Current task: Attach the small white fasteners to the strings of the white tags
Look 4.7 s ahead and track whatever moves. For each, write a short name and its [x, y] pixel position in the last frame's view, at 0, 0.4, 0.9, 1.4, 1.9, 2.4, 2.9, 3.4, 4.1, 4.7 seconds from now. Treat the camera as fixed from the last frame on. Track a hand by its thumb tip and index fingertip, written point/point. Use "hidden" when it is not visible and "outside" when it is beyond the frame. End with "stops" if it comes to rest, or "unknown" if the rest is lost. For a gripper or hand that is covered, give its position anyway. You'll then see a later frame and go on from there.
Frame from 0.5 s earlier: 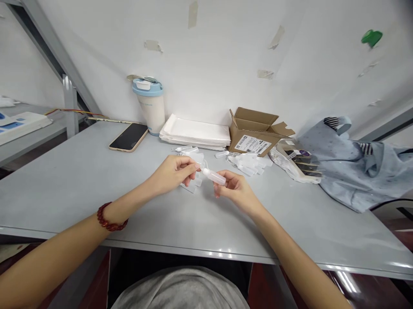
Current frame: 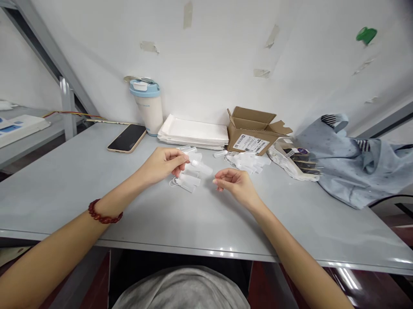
white tag with string: [202, 167] [193, 172] [192, 174] hidden hidden hidden hidden hidden hidden hidden
white tag with string: hidden hidden hidden hidden [238, 167] [222, 168] [221, 170] stops
left hand: [190, 158]/[188, 166] [185, 165]/[179, 174] [180, 157]/[179, 163] [184, 160]/[184, 165] [187, 161]/[187, 164] [202, 175]/[203, 171] [204, 175]/[205, 166] [201, 167]/[201, 172] stops
right hand: [213, 181]/[216, 179] [216, 178]/[218, 177] [238, 162]/[239, 163] [235, 167]/[229, 161] [234, 164]/[230, 161] [230, 164]/[226, 164] [228, 166]/[222, 170] stops

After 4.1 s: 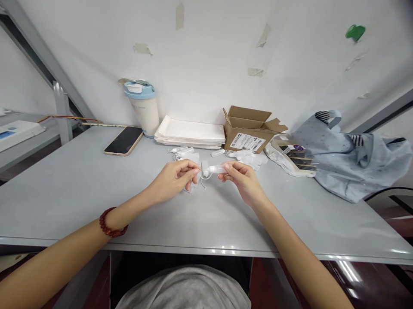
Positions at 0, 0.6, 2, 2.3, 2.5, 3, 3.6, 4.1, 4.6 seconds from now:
white tag with string: [217, 169] [216, 169] [212, 175] [212, 176] [213, 174] [213, 175] [212, 180] stops
left hand: [199, 170]/[200, 174] [199, 170]/[200, 174] [198, 170]/[196, 176] [198, 174]/[198, 179] [198, 170]/[198, 176] [200, 174]/[197, 180] [199, 179]/[197, 187] [198, 178]/[200, 176] [197, 181]/[197, 190]
right hand: [225, 165]/[220, 169] [223, 167]/[219, 170] [215, 177]/[218, 178] [215, 177]/[217, 181] [216, 174]/[218, 178] [217, 175]/[218, 179] [215, 179]/[217, 184] [218, 176]/[219, 180] [214, 181]/[215, 181]

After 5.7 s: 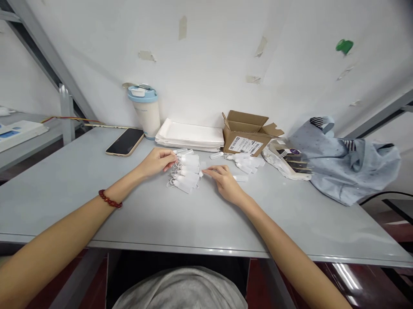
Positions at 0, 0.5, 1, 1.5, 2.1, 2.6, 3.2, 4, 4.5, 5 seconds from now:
white tag with string: [202, 169] [206, 170] [212, 179] [208, 173] [208, 173] [208, 173] [209, 173] [204, 175] [199, 176] [200, 173]
left hand: [178, 159]/[173, 166] [176, 149]/[175, 160] [174, 150]/[173, 160] [190, 163]/[189, 171] [196, 171]/[193, 184] [197, 170]/[197, 181] [197, 169]/[197, 181] [196, 174]/[197, 184] [196, 174]/[194, 187] [195, 170]/[191, 182]
right hand: [220, 180]/[201, 171] [221, 177]/[203, 168] [217, 178]/[206, 176] [217, 175]/[209, 176] [218, 173]/[209, 173] [218, 173]/[208, 174] [218, 173]/[209, 175] [215, 176]/[207, 179] [213, 178]/[205, 179] [214, 176]/[207, 176]

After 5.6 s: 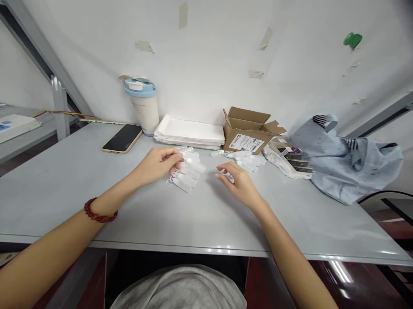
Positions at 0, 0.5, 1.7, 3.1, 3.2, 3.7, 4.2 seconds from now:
white tag with string: [241, 176] [238, 175] [220, 178] [217, 188] [216, 189] [218, 185] [220, 183]
left hand: [184, 156]/[180, 167] [180, 161]/[175, 170] [199, 176]/[196, 183] [203, 195]/[197, 201] [204, 196]/[197, 202] [204, 190]/[200, 195] [202, 185]/[202, 190]
right hand: [219, 175]/[216, 171] [237, 179]/[232, 172] [217, 177]/[212, 176] [209, 190]/[205, 190] [208, 192]/[205, 192] [209, 189]/[207, 187] [210, 184]/[210, 184]

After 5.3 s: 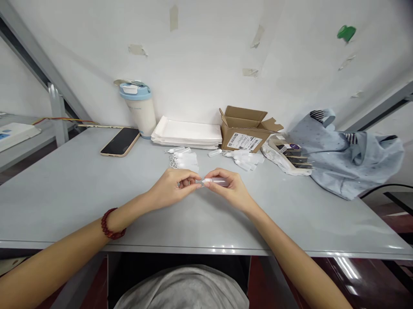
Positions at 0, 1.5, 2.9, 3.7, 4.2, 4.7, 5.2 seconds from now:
white tag with string: [214, 180] [178, 200] stops
white tag with string: hidden [245, 162] [227, 170] [214, 179] stops
left hand: [200, 184]/[199, 183] [177, 163]/[166, 173] [195, 174]/[198, 176] [198, 179]/[198, 190] [199, 180]/[199, 190] [198, 184]/[198, 194] [199, 184]/[198, 193]
right hand: [205, 183]/[205, 181] [246, 166]/[244, 159] [229, 168]/[223, 167] [218, 179]/[212, 178] [219, 178]/[212, 179] [218, 181]/[210, 182] [217, 180]/[208, 180]

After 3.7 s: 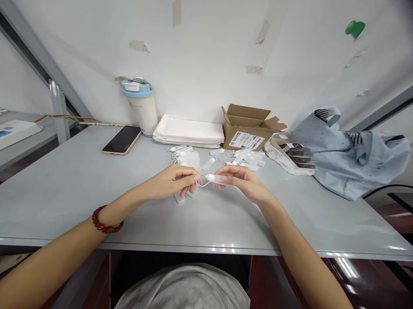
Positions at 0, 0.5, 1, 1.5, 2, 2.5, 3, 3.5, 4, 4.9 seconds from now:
white tag with string: [217, 179] [217, 179] [216, 181] [215, 180] [214, 182] [212, 183] [212, 179] [210, 184] [189, 176] [191, 182]
left hand: [201, 178]/[200, 189] [201, 179]/[201, 189] [201, 183]/[201, 193] [201, 183]/[200, 192] [200, 183]/[199, 190] [199, 184]/[199, 191] [199, 178]/[194, 189] [199, 186]/[194, 195] [178, 171]/[171, 181] [177, 156]/[166, 169]
right hand: [221, 178]/[215, 177] [222, 177]/[215, 179] [221, 181]/[213, 181] [220, 179]/[211, 179] [217, 181]/[210, 181] [215, 183]/[208, 183] [216, 179]/[208, 178] [212, 184]/[206, 183] [212, 175]/[207, 165] [213, 173]/[211, 175]

